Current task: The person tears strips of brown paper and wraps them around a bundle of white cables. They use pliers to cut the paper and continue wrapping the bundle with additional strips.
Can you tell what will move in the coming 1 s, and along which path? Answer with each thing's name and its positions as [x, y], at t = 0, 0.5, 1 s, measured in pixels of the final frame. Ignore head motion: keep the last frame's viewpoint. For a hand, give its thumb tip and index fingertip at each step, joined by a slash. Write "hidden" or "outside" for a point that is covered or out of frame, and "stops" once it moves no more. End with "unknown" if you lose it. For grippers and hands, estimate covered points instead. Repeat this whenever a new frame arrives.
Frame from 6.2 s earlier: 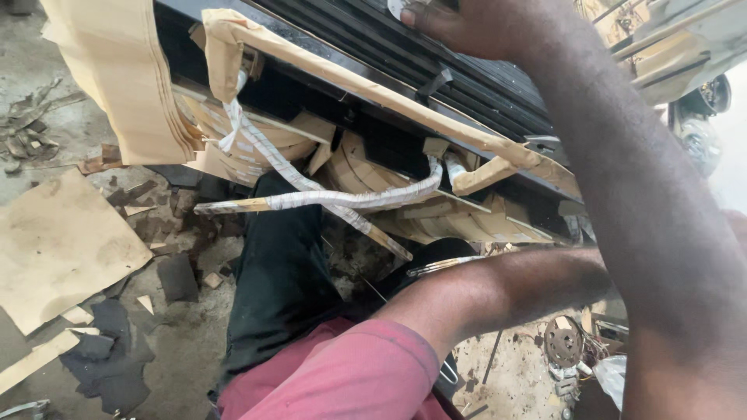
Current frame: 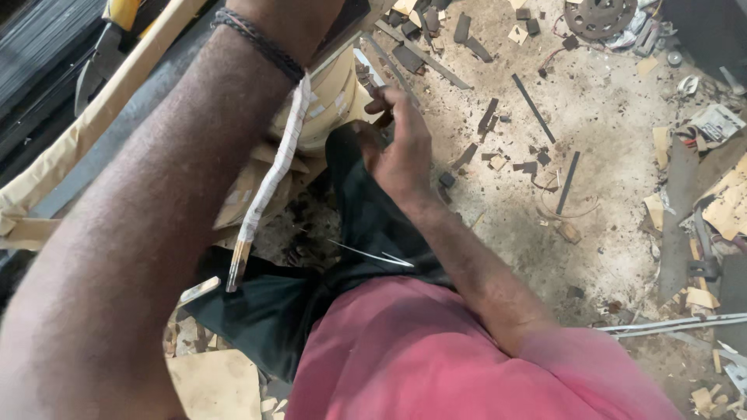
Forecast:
right hand: [353, 123]/[372, 98] [414, 137]/[439, 116] [429, 127]/[458, 96]

